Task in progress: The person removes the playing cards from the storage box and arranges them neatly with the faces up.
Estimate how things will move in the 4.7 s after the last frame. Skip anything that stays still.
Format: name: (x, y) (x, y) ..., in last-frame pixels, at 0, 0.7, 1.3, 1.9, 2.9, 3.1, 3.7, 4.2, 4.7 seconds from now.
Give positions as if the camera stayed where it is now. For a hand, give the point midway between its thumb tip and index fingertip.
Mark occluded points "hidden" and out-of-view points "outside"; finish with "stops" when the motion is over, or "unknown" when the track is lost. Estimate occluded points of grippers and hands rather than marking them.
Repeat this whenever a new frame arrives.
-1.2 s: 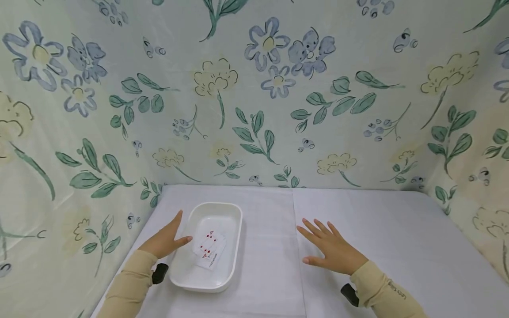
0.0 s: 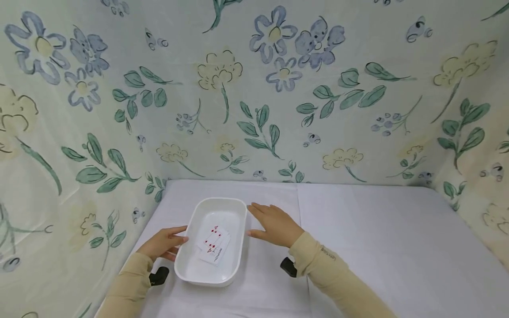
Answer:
four of diamonds card: (214, 239) (214, 239) hidden hidden (227, 215) (242, 212) (263, 238) (261, 246) (262, 246)
right hand: (251, 221) (210, 236) (210, 243) (212, 240) (226, 219) (243, 214) (266, 237) (263, 247) (260, 239)

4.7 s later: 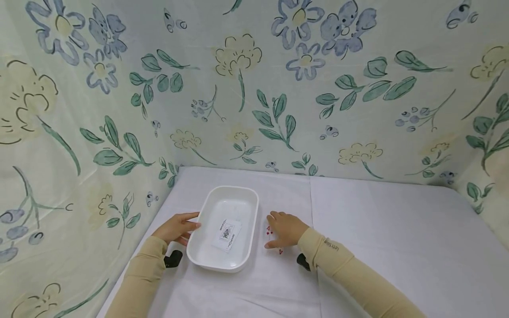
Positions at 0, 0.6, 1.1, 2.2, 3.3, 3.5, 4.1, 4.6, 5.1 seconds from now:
black-and-white joker card: (227, 233) (227, 233) (227, 233) hidden (227, 221) (242, 215) (291, 234) (295, 243) (297, 244)
right hand: (270, 232) (241, 217) (219, 226) (223, 236) (231, 218) (246, 213) (291, 233) (294, 244) (286, 231)

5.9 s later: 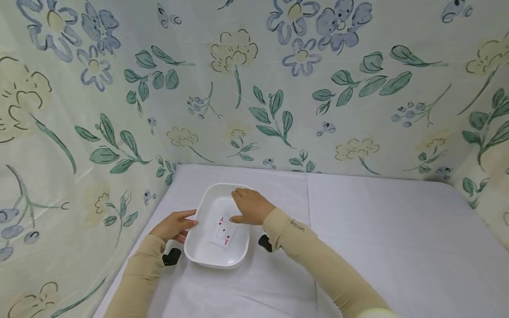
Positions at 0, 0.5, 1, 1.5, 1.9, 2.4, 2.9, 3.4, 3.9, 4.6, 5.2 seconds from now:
ace of diamonds card: (224, 231) (224, 231) (220, 233) (216, 235) (216, 229) (244, 208) (292, 218) (317, 235) (319, 241) stops
right hand: (235, 207) (219, 222) (224, 234) (225, 235) (224, 230) (245, 212) (295, 219) (320, 236) (322, 242) (290, 220) (244, 213)

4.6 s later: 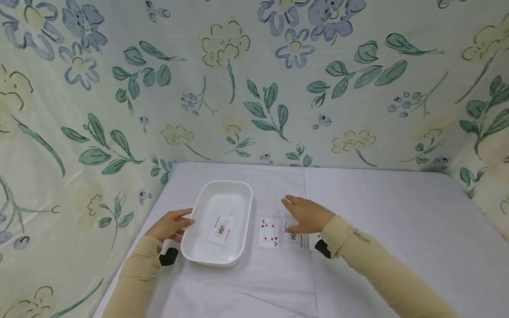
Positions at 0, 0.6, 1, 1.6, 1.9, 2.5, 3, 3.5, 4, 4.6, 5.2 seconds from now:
colored joker card: (221, 230) (221, 230) (221, 230) hidden hidden hidden hidden (213, 236) (212, 232) (231, 210) (293, 211)
right hand: (288, 217) (240, 211) (221, 218) (221, 237) (223, 239) (225, 236) (223, 237) (222, 238) (220, 233) (238, 217) (299, 214)

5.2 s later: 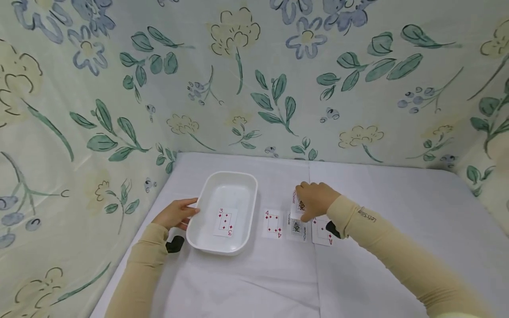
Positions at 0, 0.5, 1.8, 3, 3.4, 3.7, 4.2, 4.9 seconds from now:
colored joker card: (299, 205) (337, 219) (348, 234) stops
right hand: (304, 208) (340, 220) (318, 208) (224, 207) (219, 215) (221, 224) (222, 227) (223, 229)

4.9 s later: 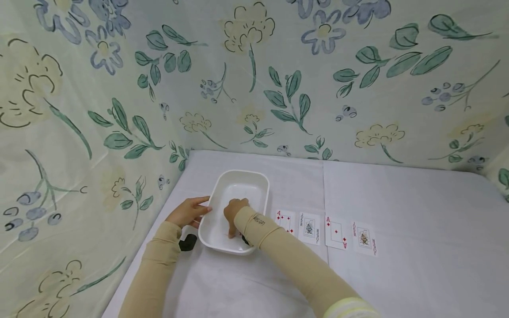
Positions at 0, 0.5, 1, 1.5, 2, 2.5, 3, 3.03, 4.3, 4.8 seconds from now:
three of diamonds card: hidden hidden (236, 228) (237, 229) (240, 226) (253, 215) (287, 205) (291, 207) (391, 243) (395, 246)
right hand: (234, 228) (235, 227) (236, 226) (235, 225) (237, 220) (249, 212) (284, 203) (288, 202) (395, 246) (384, 239)

